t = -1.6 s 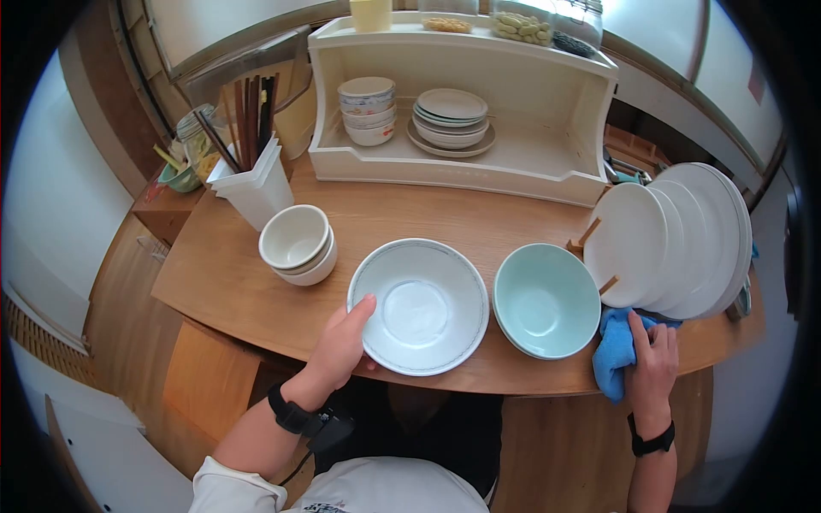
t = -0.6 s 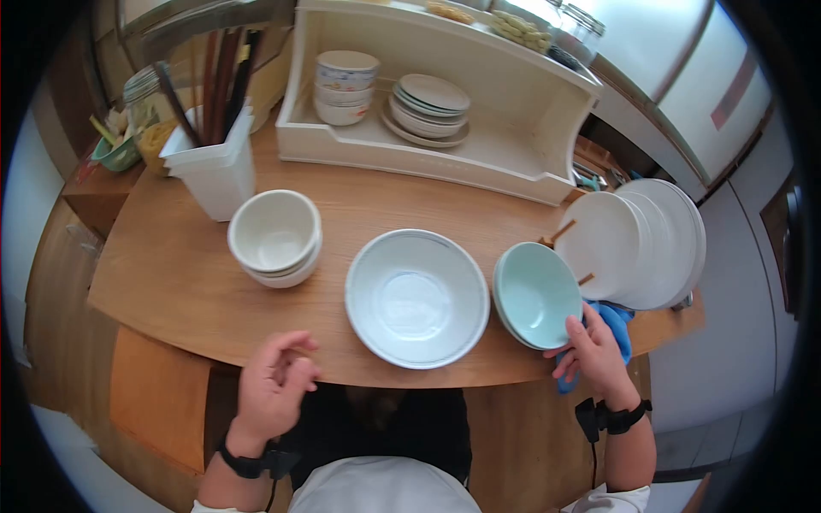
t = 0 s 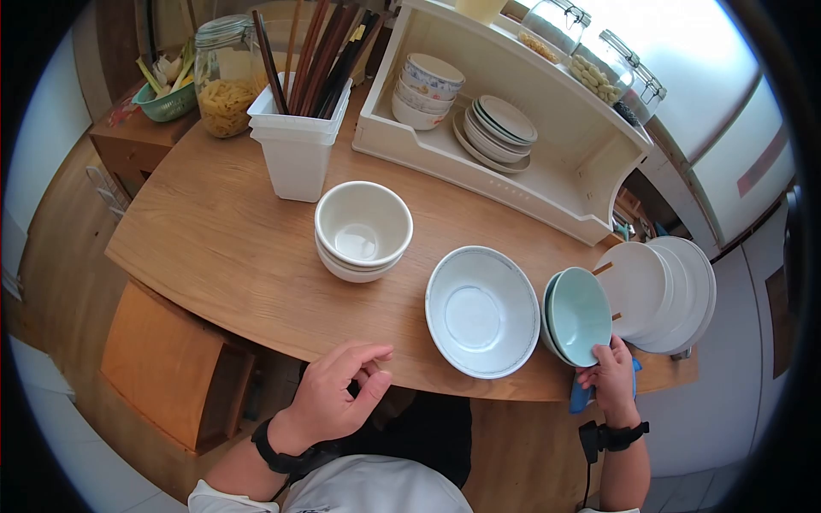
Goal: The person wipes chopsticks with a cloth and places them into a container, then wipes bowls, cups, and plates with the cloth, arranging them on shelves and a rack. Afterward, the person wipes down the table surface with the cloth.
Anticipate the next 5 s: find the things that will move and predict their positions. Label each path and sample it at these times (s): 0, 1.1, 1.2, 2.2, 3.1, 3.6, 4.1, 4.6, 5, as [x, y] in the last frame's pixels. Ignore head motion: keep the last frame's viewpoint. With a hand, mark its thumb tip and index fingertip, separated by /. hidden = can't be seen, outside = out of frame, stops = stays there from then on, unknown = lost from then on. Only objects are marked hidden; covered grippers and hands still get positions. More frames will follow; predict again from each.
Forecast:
stack of teal bowls: [577, 317] [494, 304] [494, 304] [483, 320] stops
stack of white cups: [363, 230] [363, 230] [363, 230] [363, 230] [533, 269] [525, 305] stops
left hand: [387, 375]/[387, 348] [458, 335]/[451, 297] [457, 335]/[449, 298] [311, 238]/[310, 222] [525, 268]/[511, 258] [524, 290]/[508, 305] [529, 287]/[509, 312] [514, 284]/[497, 307] [442, 288]/[430, 269]
right hand: [600, 343]/[595, 335] [540, 324]/[529, 306] [540, 325]/[527, 303] [404, 189]/[412, 178] [568, 267]/[541, 241] [560, 303]/[537, 283] [563, 305]/[544, 300] [562, 292]/[538, 291] [567, 292]/[557, 275]

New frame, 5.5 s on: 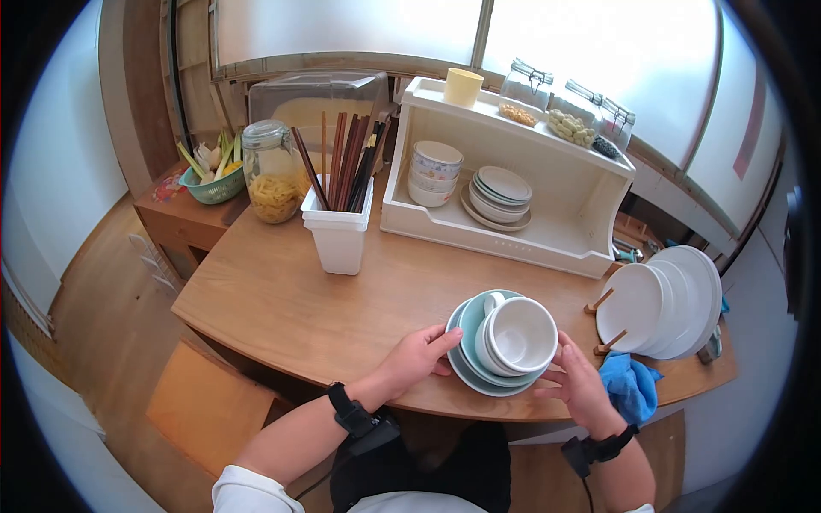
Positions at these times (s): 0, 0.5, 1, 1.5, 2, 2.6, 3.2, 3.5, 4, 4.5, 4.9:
large white bowl with blue rim: [495, 354] [493, 354] [490, 359] [544, 292] [568, 223] [564, 232] stops
stack of teal bowls: [499, 342] [498, 343] [497, 343] [549, 277] [571, 213] [566, 224] stops
stack of white cups: [517, 336] [517, 337] [515, 339] [564, 266] [583, 203] [577, 214] stops
blue cloth: [629, 385] [629, 385] [629, 385] [629, 385] [629, 385] [629, 385] [629, 385] [629, 385] [629, 385] [623, 388] [607, 390]
left hand: [457, 332]/[464, 332] [451, 350]/[449, 330] [482, 341]/[474, 328] [545, 259]/[535, 265] [570, 195]/[564, 208] [564, 208]/[559, 221] [566, 224]/[546, 216] [574, 245]/[562, 221] [535, 351]/[529, 331] [500, 385]/[504, 374] [502, 391]/[504, 377]
right hand: [567, 347]/[553, 338] [540, 340]/[559, 299] [559, 324]/[535, 323] [595, 245]/[570, 263] [594, 188]/[588, 210] [580, 191]/[580, 210] [590, 190]/[592, 201] [588, 193]/[599, 202] [572, 286]/[582, 263] [603, 409]/[632, 390] [601, 409]/[606, 400]

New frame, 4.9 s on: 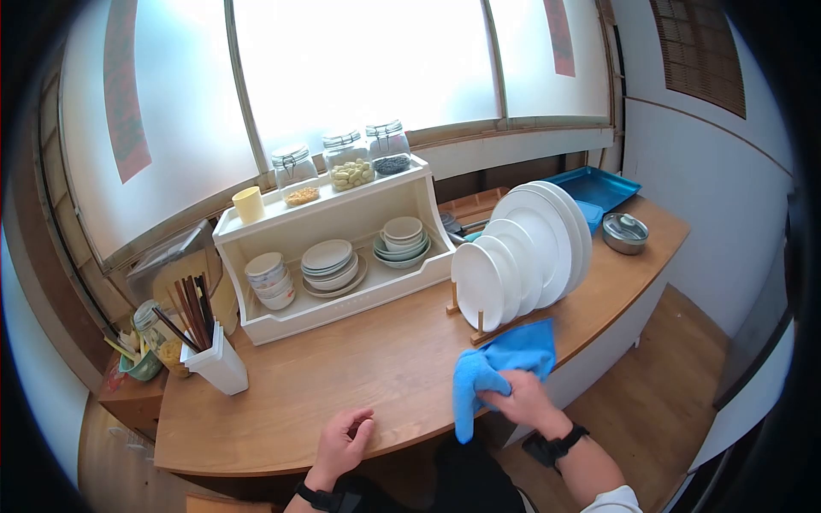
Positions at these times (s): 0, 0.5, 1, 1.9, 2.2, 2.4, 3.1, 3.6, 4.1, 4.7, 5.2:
blue cloth: [500, 368] [399, 408] [377, 450] [338, 299] [354, 350] [352, 345] [344, 389] [337, 385] [357, 394] [479, 423] [507, 392]
left hand: [370, 425]/[370, 413] [370, 456]/[372, 424] [342, 487]/[357, 440] [315, 364]/[287, 319] [324, 337]/[327, 316] [287, 323]/[294, 318] [312, 446]/[315, 426] [338, 434]/[329, 405] [343, 431]/[345, 412] [473, 365]/[482, 341] [465, 355]/[486, 342]
right hand: [484, 394]/[489, 382] [415, 465]/[412, 417] [390, 422]/[378, 410] [362, 257]/[366, 249] [351, 312]/[352, 298] [386, 303]/[386, 291] [453, 399]/[443, 388] [417, 397]/[399, 368] [395, 422]/[391, 412] [470, 428]/[473, 401] [522, 388]/[502, 364]

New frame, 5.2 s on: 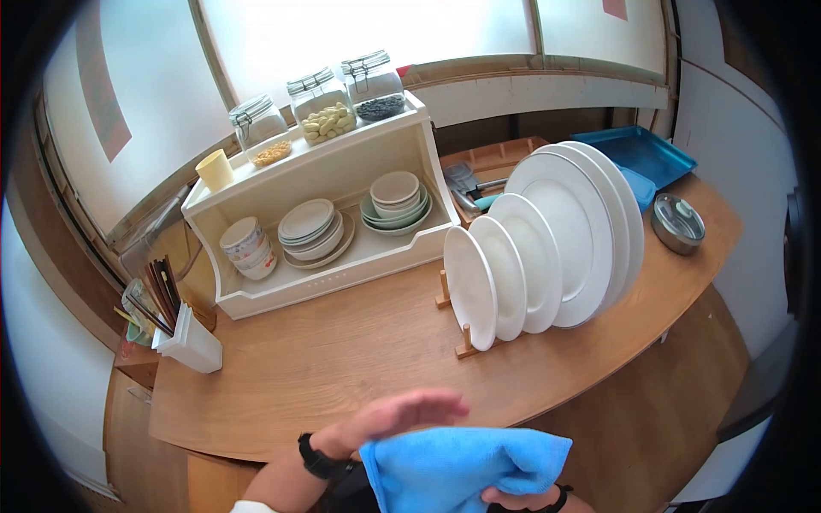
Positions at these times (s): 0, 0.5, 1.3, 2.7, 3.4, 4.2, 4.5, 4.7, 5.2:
blue cloth: [455, 469] [317, 365] [252, 350] [230, 446] [229, 436] [241, 437] [237, 447] [226, 432] [249, 419]
white plate: [470, 287] [470, 287] [312, 322] [264, 465] [264, 458] [257, 462] [252, 443] [249, 449] [297, 482]
left hand: [403, 419]/[449, 392] [286, 361]/[309, 346] [236, 349]/[257, 338] [227, 460]/[229, 445] [226, 453]/[228, 427] [242, 467]/[247, 435] [246, 465]/[250, 442] [237, 461]/[242, 433] [268, 446]/[254, 413]
right hand: [471, 477]/[465, 425] [460, 329]/[490, 286] [319, 322]/[328, 292] [249, 459]/[247, 419] [259, 454]/[254, 432] [248, 457]/[242, 438] [292, 476]/[295, 437] [279, 464]/[268, 422] [295, 449]/[289, 423]

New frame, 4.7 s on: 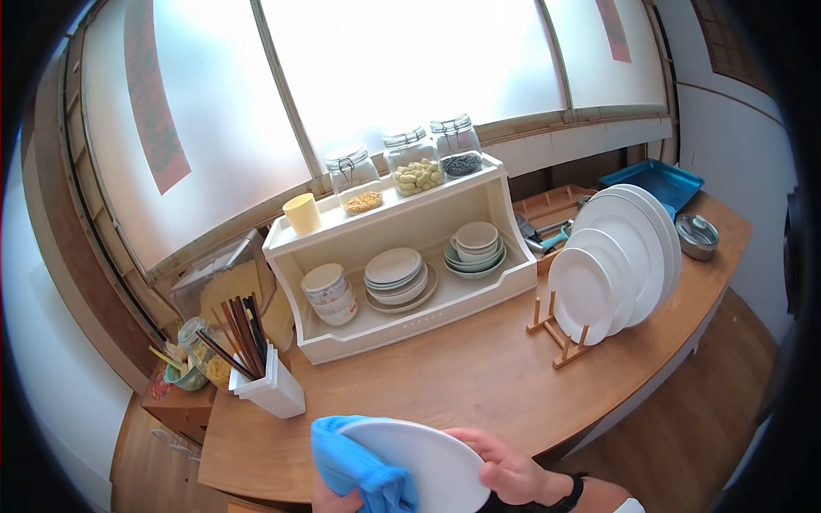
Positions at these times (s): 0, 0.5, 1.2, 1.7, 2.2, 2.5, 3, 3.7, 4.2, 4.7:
blue cloth: [359, 467] [406, 442] [446, 462] [426, 461] [361, 479] [369, 473] [346, 465] [371, 465] [346, 469] [377, 489]
white plate: [421, 468] [453, 497] [489, 404] [479, 421] [436, 471] [439, 474] [430, 476] [438, 468] [410, 458] [430, 445]
left hand: [377, 495]/[377, 465] [424, 467]/[417, 432] [442, 494]/[443, 457] [439, 486]/[421, 449] [348, 506]/[369, 474] [364, 499]/[364, 472] [351, 486]/[363, 468] [372, 489]/[373, 466] [373, 488]/[373, 472] [385, 496]/[373, 476]
right hand: [490, 456]/[454, 429] [473, 453]/[444, 439] [559, 421]/[518, 411] [566, 436]/[525, 402] outside/[476, 473] [458, 459]/[436, 441] [488, 489]/[457, 450] [490, 449]/[448, 436] [484, 482]/[460, 463] [521, 427]/[472, 416]

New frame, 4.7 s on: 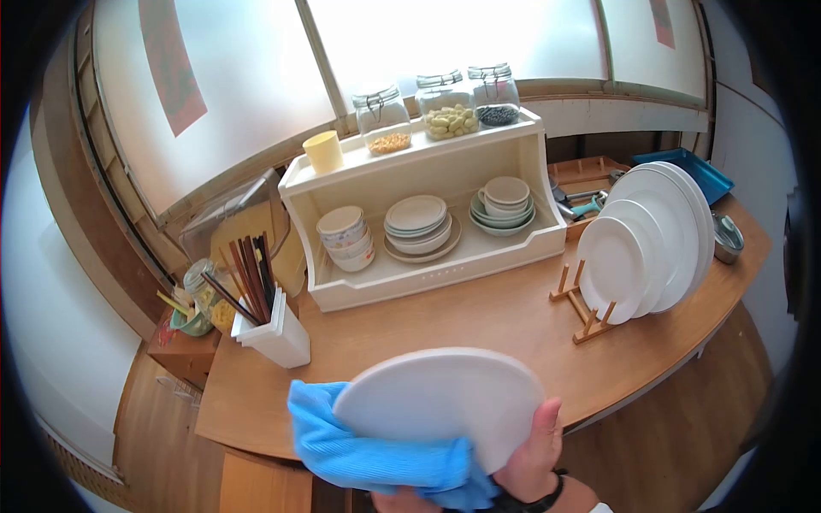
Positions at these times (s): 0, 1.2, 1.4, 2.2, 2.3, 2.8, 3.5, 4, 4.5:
blue cloth: [378, 455] [411, 421] [424, 426] [426, 432] [426, 432] [425, 433] [425, 447] [393, 450] [359, 428]
white plate: [443, 413] [613, 257] [617, 248] [588, 279] stops
white plate: [611, 269] [611, 269] [611, 269] [611, 269] [611, 269] [637, 256] [686, 212] [475, 458] [429, 419]
left hand: [386, 465]/[376, 441] [414, 447]/[397, 426] [425, 453]/[402, 428] [425, 459]/[402, 434] [422, 461]/[402, 435] [425, 464]/[402, 435] [414, 469]/[406, 443] [401, 450]/[388, 423] [367, 435]/[354, 414]
right hand: [546, 405]/[492, 386] [668, 264]/[656, 252] [658, 237]/[651, 220] [601, 250]/[610, 249] [601, 251]/[611, 248] [629, 237]/[637, 227] [718, 237]/[723, 210] [504, 458]/[505, 435] [478, 446]/[491, 412]

